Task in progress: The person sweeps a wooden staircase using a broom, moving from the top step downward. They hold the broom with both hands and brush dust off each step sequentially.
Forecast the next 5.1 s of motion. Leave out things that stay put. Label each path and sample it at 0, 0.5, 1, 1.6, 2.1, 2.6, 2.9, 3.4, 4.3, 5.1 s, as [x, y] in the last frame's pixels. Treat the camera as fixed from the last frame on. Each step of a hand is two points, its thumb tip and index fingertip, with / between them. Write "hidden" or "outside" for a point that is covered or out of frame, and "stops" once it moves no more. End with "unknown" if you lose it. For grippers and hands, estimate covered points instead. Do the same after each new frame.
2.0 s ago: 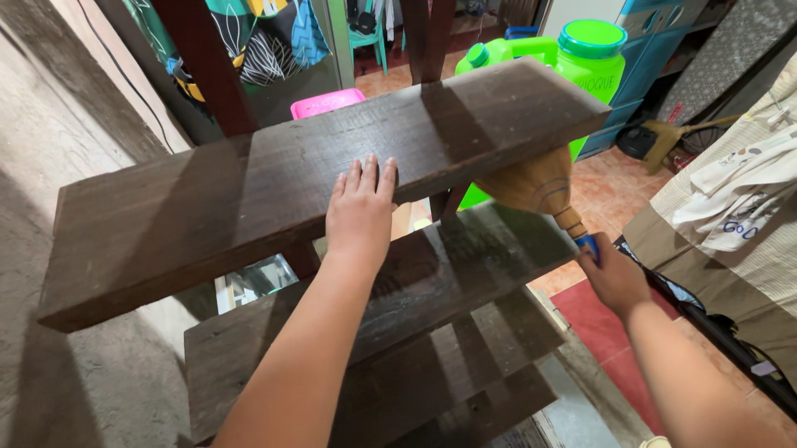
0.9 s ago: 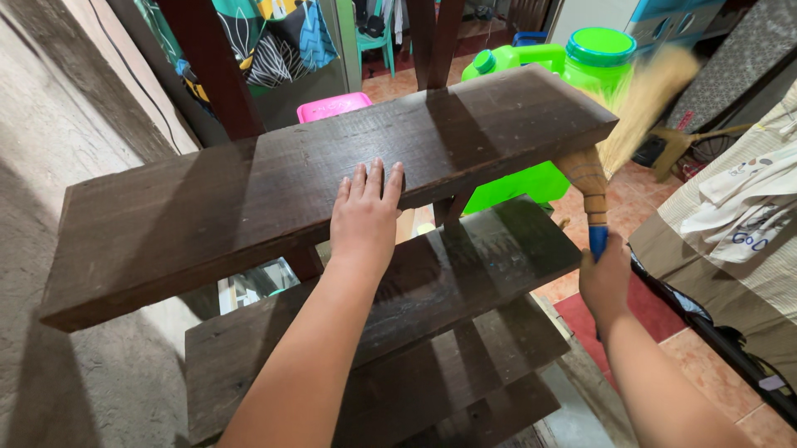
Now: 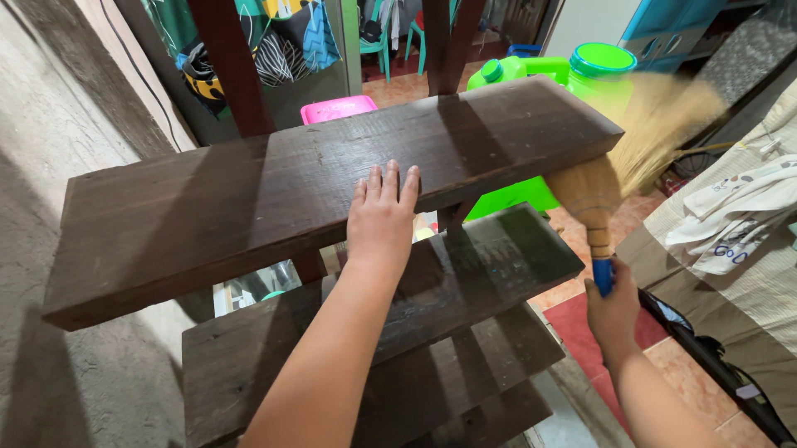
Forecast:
straw broom with blue handle: [598, 227] [584, 236] [564, 240] [538, 255] [558, 250] [569, 244] [553, 247] [548, 234] [546, 241] [562, 247]
left hand: [406, 211]/[411, 167] [407, 211]/[413, 166] [409, 214]/[413, 164] [422, 211]/[430, 158] [431, 215]/[428, 154] [438, 213]/[429, 152] [436, 214]/[429, 153] [434, 215]/[428, 154] [436, 215]/[430, 153] [430, 200]/[443, 156]
right hand: [586, 280]/[612, 259] [584, 289]/[604, 265] [560, 293]/[577, 274] [550, 299]/[565, 285] [573, 294]/[587, 283] [580, 282]/[550, 284] [566, 282]/[539, 287] [554, 265]/[528, 271] [558, 270]/[534, 283] [570, 276]/[547, 289]

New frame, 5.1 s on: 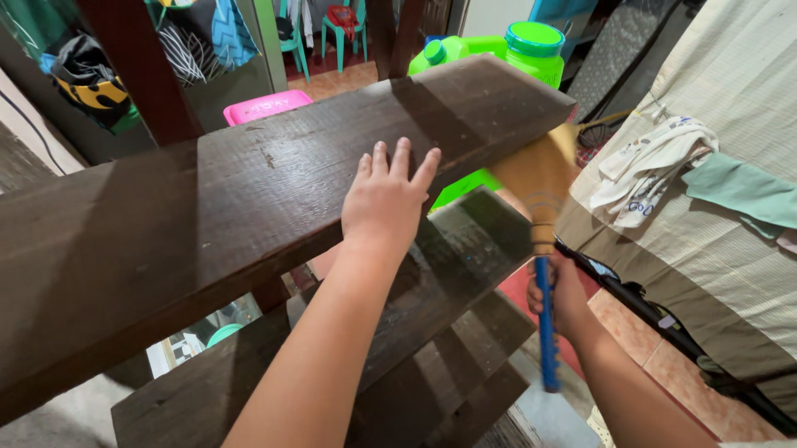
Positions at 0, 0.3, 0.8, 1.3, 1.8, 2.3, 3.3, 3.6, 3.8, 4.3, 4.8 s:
straw broom with blue handle: [542, 229] [502, 221] [509, 219] [518, 204] [512, 206] [509, 242] [560, 254] [518, 241] [559, 226] [540, 148] [243, 245]
left hand: [422, 196]/[433, 148] [413, 187]/[431, 144] [414, 187]/[427, 146] [416, 189]/[429, 146] [418, 188]/[430, 146] [418, 189]/[432, 147] [418, 192]/[431, 150] [416, 194]/[432, 152] [414, 198]/[433, 156] [403, 190]/[402, 144] [161, 228]/[157, 207]
right hand: [553, 256]/[532, 271] [516, 246]/[498, 264] [521, 247]/[501, 262] [525, 228]/[503, 243] [519, 235]/[500, 248] [520, 270]/[501, 286] [557, 278]/[531, 284] [529, 267]/[516, 287] [560, 249]/[541, 263] [556, 199]/[577, 195] [309, 280]/[301, 227]

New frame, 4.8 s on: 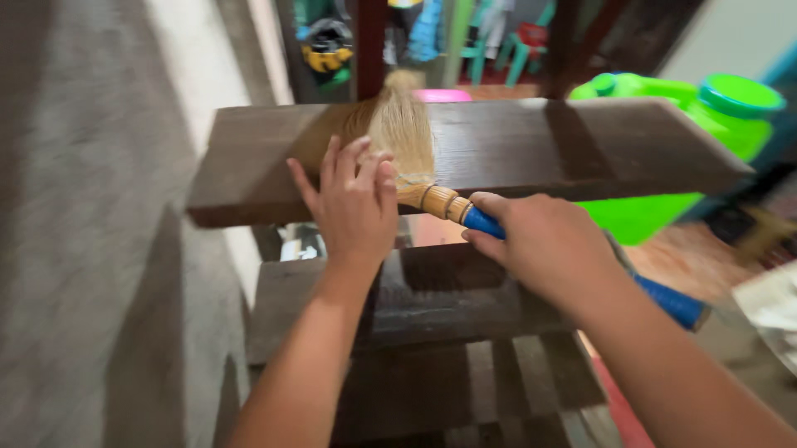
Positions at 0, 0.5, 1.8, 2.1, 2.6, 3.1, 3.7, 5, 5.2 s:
straw broom with blue handle: [430, 198] [362, 169] [269, 115] [275, 109] [278, 39] outside outside outside outside
left hand: [386, 167]/[385, 154] [233, 191]/[176, 132] [197, 128]/[163, 115] [205, 120]/[161, 101] [211, 60]/[160, 41] [169, 2]/[134, 14] outside outside outside
right hand: [471, 240]/[474, 200] [409, 212]/[420, 179] [322, 127]/[328, 81] [325, 121]/[338, 90] [332, 40]/[332, 28] outside outside outside outside

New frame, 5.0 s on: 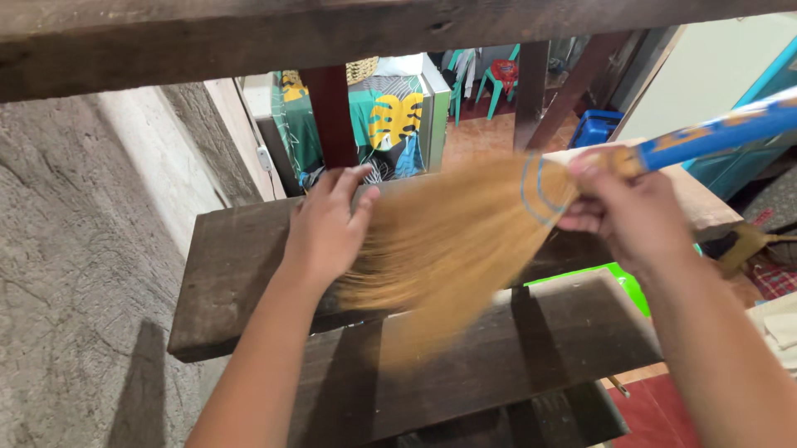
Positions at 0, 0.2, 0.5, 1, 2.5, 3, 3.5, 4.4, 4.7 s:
straw broom with blue handle: [583, 172] [653, 177] outside [674, 189] [704, 199] [582, 211] [376, 228] [149, 194] [129, 166]
left hand: [372, 191]/[364, 167] [383, 213]/[371, 182] [418, 227]/[407, 192] [444, 228]/[432, 194] [488, 279]/[446, 202] [432, 208]/[408, 176] [251, 196]/[258, 187] [79, 292]/[130, 271] [80, 287]/[149, 265]
right hand: [582, 163]/[585, 159] [665, 175]/[696, 163] [767, 154]/[795, 137] [674, 221]/[672, 193] [694, 229]/[689, 193] [579, 244]/[567, 211] [380, 256]/[358, 228] [97, 183]/[152, 184] [79, 149]/[131, 153]

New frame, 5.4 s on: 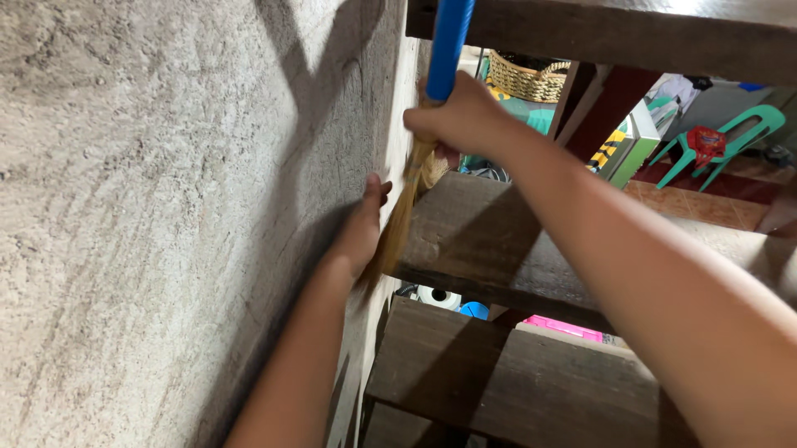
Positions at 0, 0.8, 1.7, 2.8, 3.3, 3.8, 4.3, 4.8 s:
straw broom with blue handle: [426, 134] [411, 150] [431, 137] [446, 156] [476, 132] [503, 150] [505, 123] [551, 129]
left hand: [371, 179]/[394, 186] [368, 182]/[390, 196] [370, 181]/[392, 196] [383, 178]/[405, 198] [387, 176]/[387, 192] [415, 172]/[411, 184] [414, 182]/[419, 154] [440, 213]/[394, 170]
right hand: [412, 118]/[431, 120] [392, 133]/[414, 143] [420, 123]/[439, 122] [435, 126]/[450, 136] [468, 120]/[482, 128] [492, 121]/[515, 138] [532, 103]/[544, 100] [535, 102]/[565, 112]

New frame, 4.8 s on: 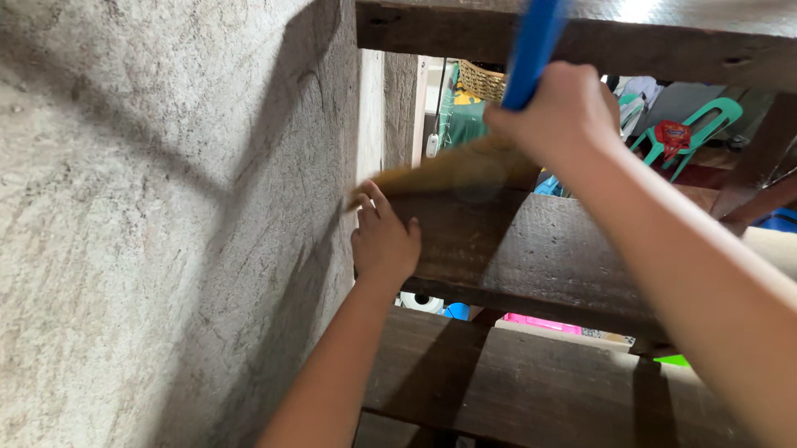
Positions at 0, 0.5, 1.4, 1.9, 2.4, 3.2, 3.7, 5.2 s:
straw broom with blue handle: [508, 134] [497, 135] [519, 131] [553, 169] [504, 179] [526, 158] [539, 196] [666, 217]
left hand: [413, 221]/[363, 181] [417, 226]/[385, 196] [420, 228]/[388, 197] [417, 228]/[385, 197] [448, 214]/[433, 178] [449, 218]/[442, 191] [465, 206]/[455, 180] [521, 220]/[518, 186]
right hand: [491, 110]/[521, 117] [477, 103]/[504, 114] [507, 147]/[522, 127] [545, 210]/[547, 191] [512, 219]/[492, 196] [514, 206]/[514, 186] [548, 228]/[537, 213] [718, 273]/[724, 230]

